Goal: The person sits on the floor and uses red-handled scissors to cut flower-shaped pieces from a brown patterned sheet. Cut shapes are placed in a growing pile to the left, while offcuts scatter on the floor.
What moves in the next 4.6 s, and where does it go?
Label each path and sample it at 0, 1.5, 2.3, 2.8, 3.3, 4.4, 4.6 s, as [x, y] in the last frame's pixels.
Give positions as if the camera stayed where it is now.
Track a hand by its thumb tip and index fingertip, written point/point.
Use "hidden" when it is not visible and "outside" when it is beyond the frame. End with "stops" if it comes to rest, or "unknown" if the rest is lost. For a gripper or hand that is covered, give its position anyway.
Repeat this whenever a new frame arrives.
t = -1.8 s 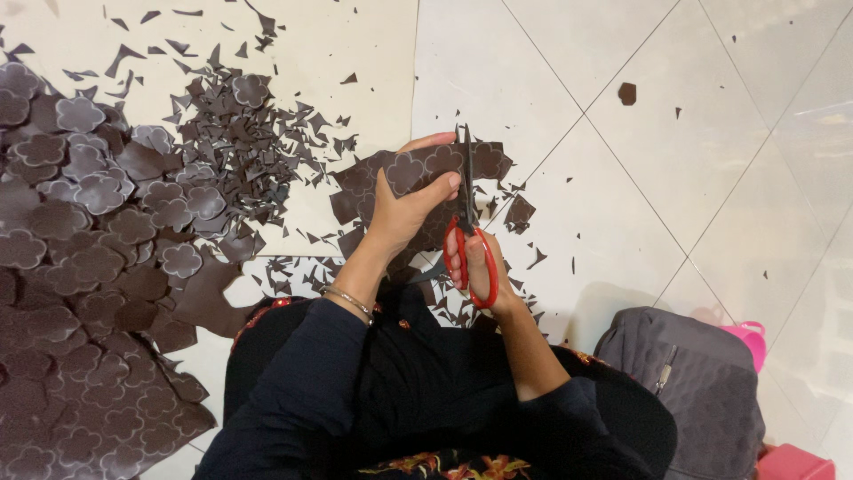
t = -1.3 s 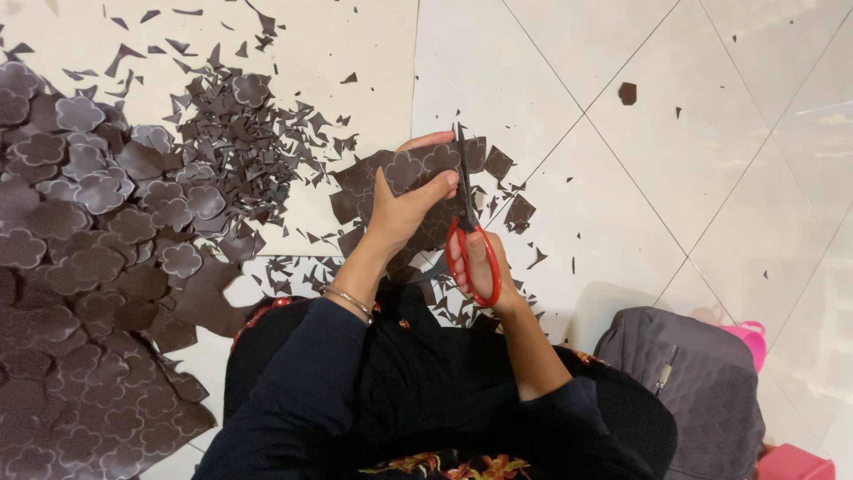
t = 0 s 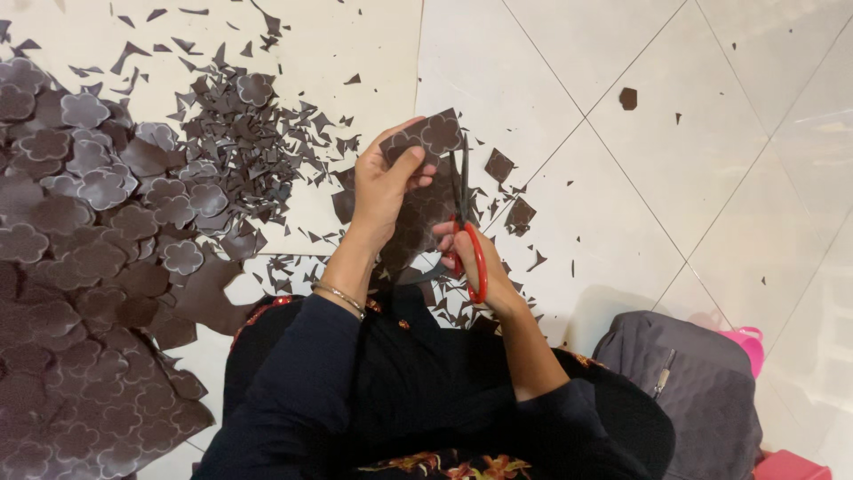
small brown flower-patterned piece: [421, 137] [438, 159] [436, 159] [430, 159] [433, 168] stops
left hand: [421, 150]/[422, 124] [451, 170]/[449, 143] [451, 170]/[448, 142] [444, 168]/[445, 143] [446, 175]/[444, 142] [451, 182]/[441, 128] [450, 181]/[440, 128]
right hand: [459, 230]/[438, 232] [473, 239]/[446, 255] [472, 238]/[453, 260] [472, 228]/[455, 252] [459, 236]/[447, 235] [479, 238]/[448, 250] [480, 239]/[453, 254]

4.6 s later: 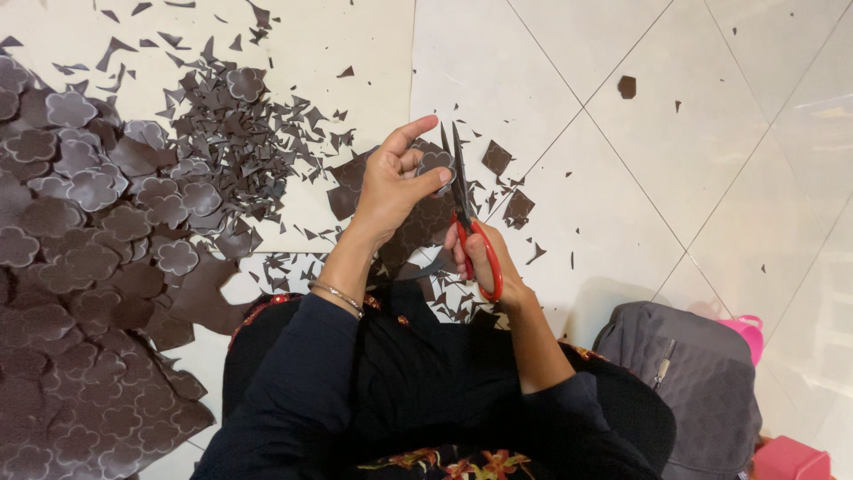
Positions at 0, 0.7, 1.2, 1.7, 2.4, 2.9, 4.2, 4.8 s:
left hand: [447, 175]/[436, 120] [439, 163]/[428, 150] [442, 170]/[439, 167] [448, 179]/[438, 184] [449, 179]/[438, 185] [447, 179]/[432, 186] [448, 184]/[433, 189] [449, 172]/[438, 189]
right hand: [478, 233]/[452, 248] [478, 220]/[450, 228] [459, 233]/[443, 225] [466, 233]/[443, 229] [476, 236]/[440, 238] [482, 236]/[455, 250] [487, 234]/[452, 253] [472, 231]/[441, 240]

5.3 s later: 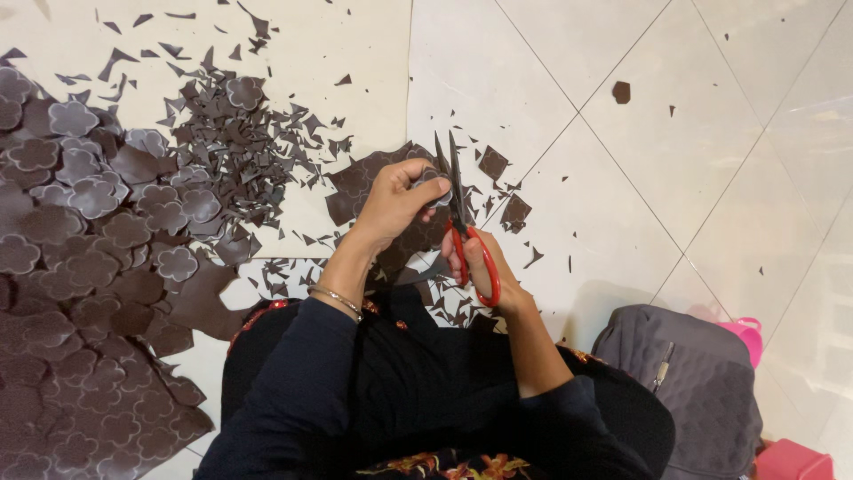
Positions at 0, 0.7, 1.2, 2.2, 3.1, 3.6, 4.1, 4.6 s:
red-handled scissors: [461, 223] [461, 222] [453, 220] [476, 205] [452, 216] [457, 214] [463, 215] [466, 218]
small brown flower-patterned piece: [432, 184] [430, 186] [424, 173] [412, 158] [409, 154] [416, 157] stops
left hand: [447, 180]/[438, 194] [444, 183]/[441, 194] [433, 173]/[444, 164] [411, 157]/[410, 143] [418, 156]/[412, 140] [427, 157]/[422, 142] [436, 160]/[431, 140] [432, 164]/[431, 139]
right hand: [477, 238]/[449, 256] [475, 233]/[448, 256] [438, 240]/[433, 241] [453, 230]/[454, 207] [442, 231]/[441, 229] [451, 229]/[445, 234] [459, 227]/[454, 243] [465, 229]/[463, 249]

